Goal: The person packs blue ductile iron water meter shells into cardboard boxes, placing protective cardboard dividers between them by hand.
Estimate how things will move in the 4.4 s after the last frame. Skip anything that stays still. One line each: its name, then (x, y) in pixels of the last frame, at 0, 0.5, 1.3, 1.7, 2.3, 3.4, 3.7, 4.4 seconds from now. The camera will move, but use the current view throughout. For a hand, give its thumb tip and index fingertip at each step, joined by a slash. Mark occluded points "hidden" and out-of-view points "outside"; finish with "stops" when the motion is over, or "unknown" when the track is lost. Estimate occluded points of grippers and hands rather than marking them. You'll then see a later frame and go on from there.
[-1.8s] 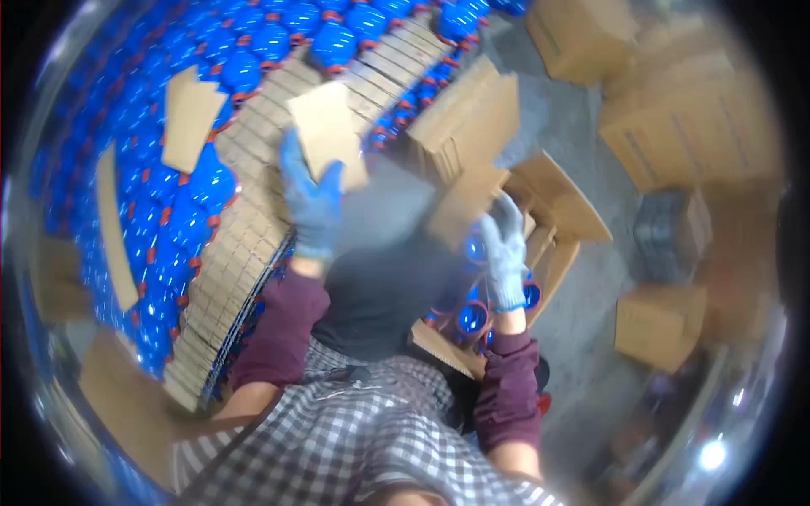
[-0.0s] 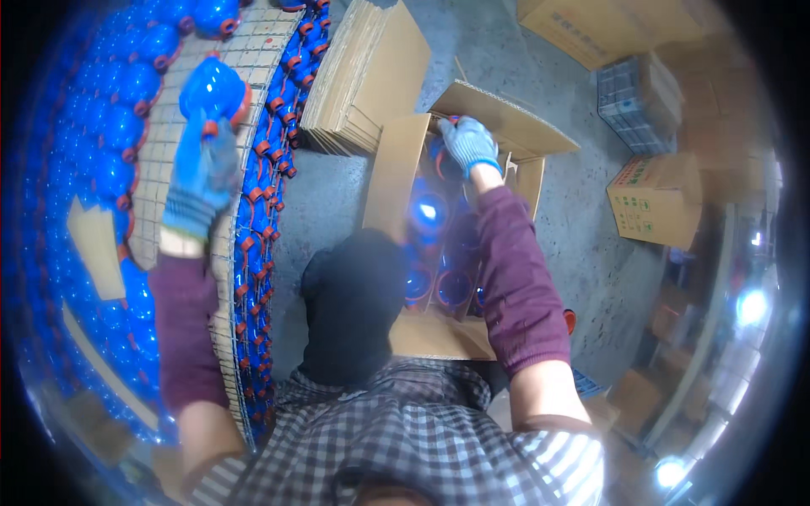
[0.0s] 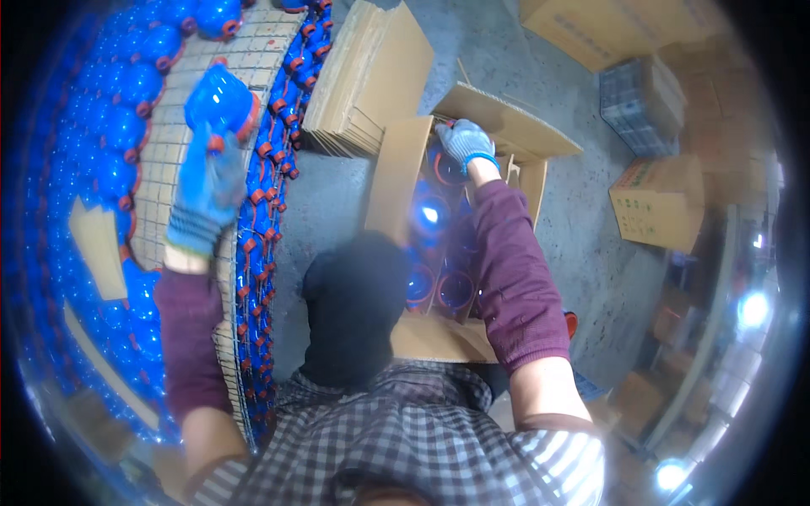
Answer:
blue meter shell with red rims: (448, 159) (447, 158) (446, 155) (446, 155) (446, 155) (446, 155) (445, 142) (511, 366)
blue meter shell with red rims: (220, 104) (444, 167) (482, 168) (485, 168) stops
blue meter shell with red rims: (291, 4) (291, 4) (307, 5) (491, 162) (528, 176) (513, 182) (518, 179) (523, 187)
left hand: (207, 120)/(227, 135) (411, 219)/(424, 249) (313, 2)/(319, 14) (469, 207)/(484, 224) (497, 288)/(489, 273) (446, 181)/(441, 168) (455, 162)/(445, 155) (481, 394)/(493, 386)
right hand: (445, 124)/(457, 130) (427, 208)/(438, 179) (478, 137)/(486, 148) (482, 207)/(513, 179) (524, 160)/(535, 164) (512, 150)/(510, 168) (511, 154)/(512, 162) (514, 381)/(531, 322)

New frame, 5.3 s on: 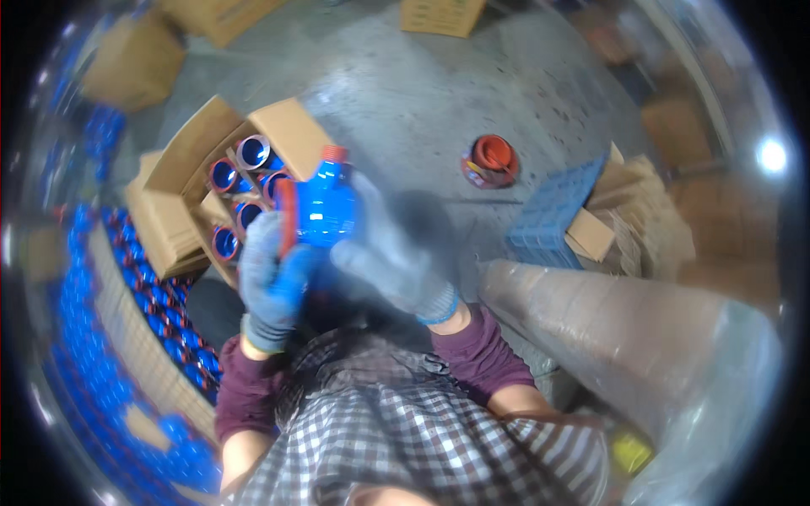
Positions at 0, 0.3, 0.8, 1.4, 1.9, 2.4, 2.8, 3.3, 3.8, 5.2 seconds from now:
blue meter shell with red rims: (323, 213) (348, 131) (395, 136) (386, 146) (389, 141) (388, 141) (388, 142) (388, 144) (387, 146) (183, 206)
red paint-coated brush stick: (496, 157) (496, 157) (496, 157) (504, 162) (511, 170) (484, 155) (455, 146) (453, 147) (454, 152) hidden
left hand: (307, 249)/(308, 231) (311, 126)/(330, 117) (379, 141)/(386, 137) (373, 142)/(378, 141) (384, 155)/(382, 144) (394, 157)/(385, 148) (398, 158)/(388, 149) (397, 158)/(388, 151) (387, 146)/(385, 150) (201, 212)/(185, 205)
right hand: (348, 250)/(359, 175) (496, 185)/(467, 161) (518, 184)/(517, 182) (520, 166)/(517, 171) (541, 188)/(528, 187) (519, 175)/(514, 173) (494, 153)/(488, 150) (487, 149)/(482, 148) (492, 159)/(488, 156) (503, 231)/(496, 221)

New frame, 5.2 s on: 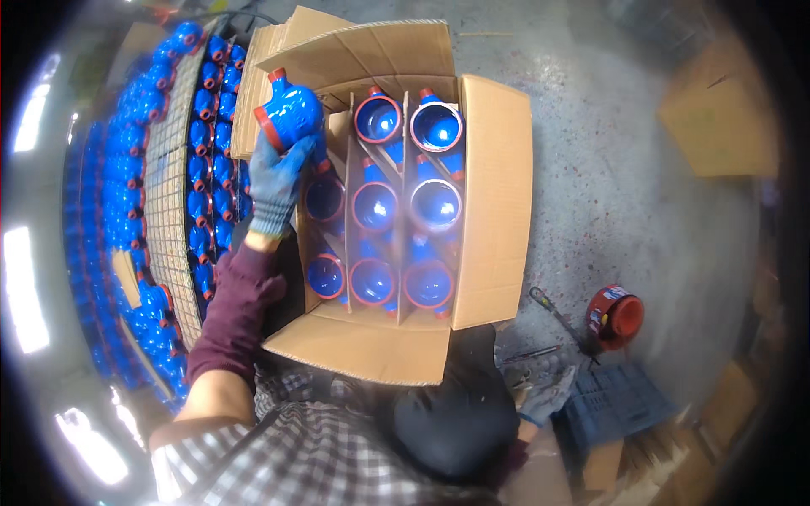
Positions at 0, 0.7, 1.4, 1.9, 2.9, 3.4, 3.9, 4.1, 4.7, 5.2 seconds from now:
blue meter shell with red rims: (290, 116) (340, 112) (355, 115) (346, 115) (332, 119) (482, 151) (490, 124) (478, 122) (549, 112) (564, 84)
blue meter shell with red rims: (378, 120) (378, 120) (378, 120) (378, 120) (382, 116) (530, 195) (524, 165) (514, 164) (601, 149) (609, 118)
blue meter shell with red rims: (435, 128) (435, 128) (435, 128) (435, 128) (439, 124) (559, 250) (553, 219) (544, 219) (639, 203) (644, 162)
open cardboard box with dividers: (386, 206) (386, 206) (386, 206) (399, 189) (396, 190) (463, 242) (465, 209) (450, 213) (558, 216) (572, 183)
left hand: (309, 143)/(293, 117) (347, 134)/(347, 127) (364, 128)/(363, 128) (336, 170)/(310, 158) (315, 171)/(330, 166) (311, 171)/(327, 163) (329, 210)/(340, 214) (316, 202)/(328, 210) (429, 169)/(458, 174) (351, 233)/(371, 196)
right hand: (567, 387)/(571, 368) (582, 414)/(590, 395) (588, 503)/(621, 469) (529, 264)/(552, 265) (405, 72)/(419, 53) (620, 221)/(623, 207) (512, 333)/(490, 299) (509, 336)/(487, 302) (623, 407)/(609, 353) (685, 191)/(685, 177)

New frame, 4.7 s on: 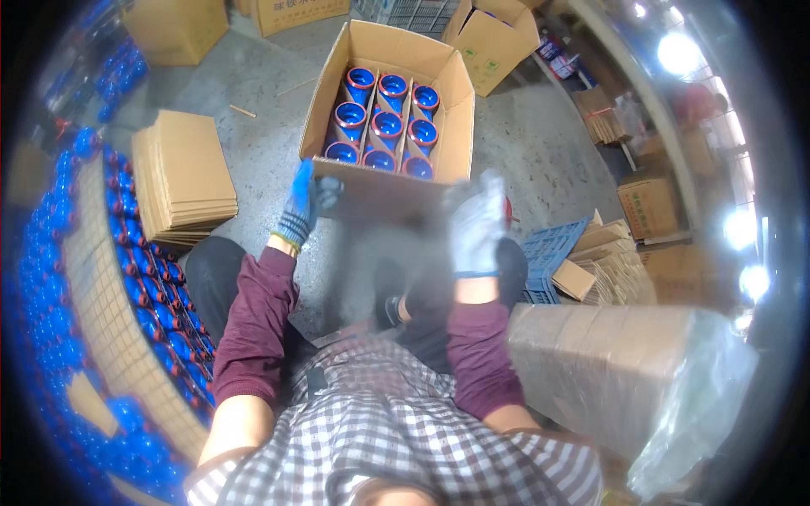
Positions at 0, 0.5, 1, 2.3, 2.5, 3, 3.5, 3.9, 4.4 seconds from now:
left hand: (307, 163)/(324, 165) (287, 184)/(288, 165) (264, 247)/(261, 221) (260, 243)/(259, 231) (261, 239)/(259, 228) (262, 240)/(259, 227) (265, 236)/(261, 224) (253, 241)/(251, 233) (250, 251)/(252, 231)
right hand: (511, 186)/(475, 176) (463, 91)/(461, 86) (447, 100)/(453, 97) (442, 98)/(445, 102) (444, 98)/(448, 102) (444, 102)/(444, 101) (447, 117)/(447, 116) (461, 98)/(464, 82) (446, 303)/(454, 304)

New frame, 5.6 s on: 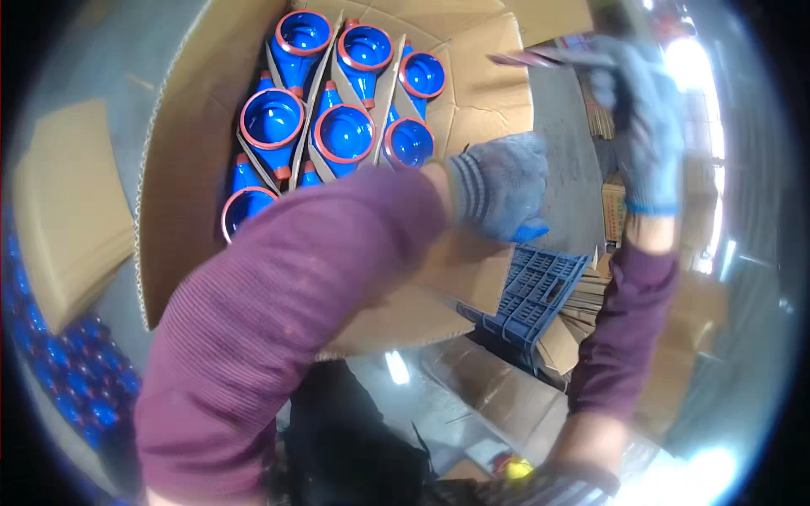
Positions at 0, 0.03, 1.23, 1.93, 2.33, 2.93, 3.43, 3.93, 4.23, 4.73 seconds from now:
blue meter shell with red rims: (301, 38) (301, 38) (301, 38) (301, 38) (301, 38) (301, 38) (301, 38) (301, 38) (300, 57) (240, 458)
blue meter shell with red rims: (363, 51) (363, 51) (363, 51) (363, 51) (363, 51) (363, 51) (363, 51) (363, 51) (392, 79) (455, 418)
blue meter shell with red rims: (421, 76) (421, 76) (421, 76) (421, 76) (421, 76) (421, 76) (421, 76) (421, 76) (470, 119) (546, 381)
open cardboard box with dividers: (342, 152) (342, 152) (342, 152) (342, 152) (342, 152) (342, 152) (342, 152) (319, 144) (359, 183) hidden
thin metal scraper tool: (547, 58) (527, 49) (419, 24) (423, 25) (470, 2) (432, 284) (416, 359) (416, 359) (416, 359) hidden
left hand: (509, 228)/(502, 201) (513, 228)/(508, 206) (525, 222)/(516, 208) (528, 222)/(512, 209) (537, 222)/(516, 208) (344, 438)/(349, 413) (150, 474)/(159, 437) (142, 345)/(165, 318) (155, 427)/(167, 388) outside
right hand: (621, 87)/(610, 50) (600, 68)/(583, 32) outside outside (560, 15)/outside (416, 319)/(422, 312) (539, 151)/(511, 126) (470, 134)/(440, 122) (401, 225)/(390, 211) (423, 330)/(406, 314)

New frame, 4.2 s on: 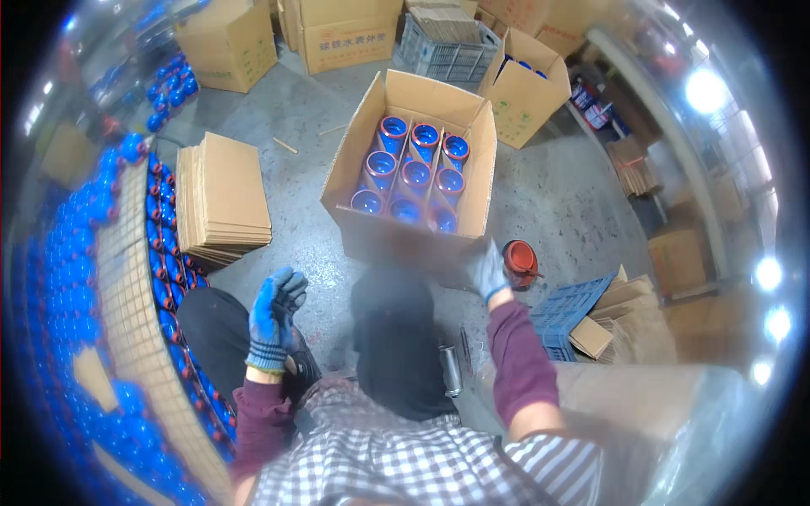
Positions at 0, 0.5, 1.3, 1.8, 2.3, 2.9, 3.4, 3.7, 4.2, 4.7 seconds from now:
blue meter shell with red rims: (392, 130) (377, 147) hidden hidden hidden hidden hidden hidden hidden hidden
blue meter shell with red rims: (424, 138) (413, 152) hidden hidden hidden hidden hidden hidden hidden hidden
blue meter shell with red rims: (456, 149) (448, 166) hidden hidden hidden hidden hidden hidden hidden hidden
open cardboard box with dividers: (414, 173) (399, 61) stops
folding carton with green and red print: hidden hidden outside outside outside hidden hidden (155, 329) (346, 226) (338, 232)
left hand: (262, 287)/(283, 276) (213, 369)/(233, 354) (202, 504)/(183, 480) outside outside unknown
right hand: (455, 252)/(449, 246) (473, 338)/(462, 330) (228, 229)/(220, 212) (233, 261)/(236, 257) (292, 229)/(295, 227) (283, 252)/(287, 249) (201, 341)/(183, 334) (279, 334)/(243, 325) (357, 220)/(341, 213) (370, 254)/(353, 239)

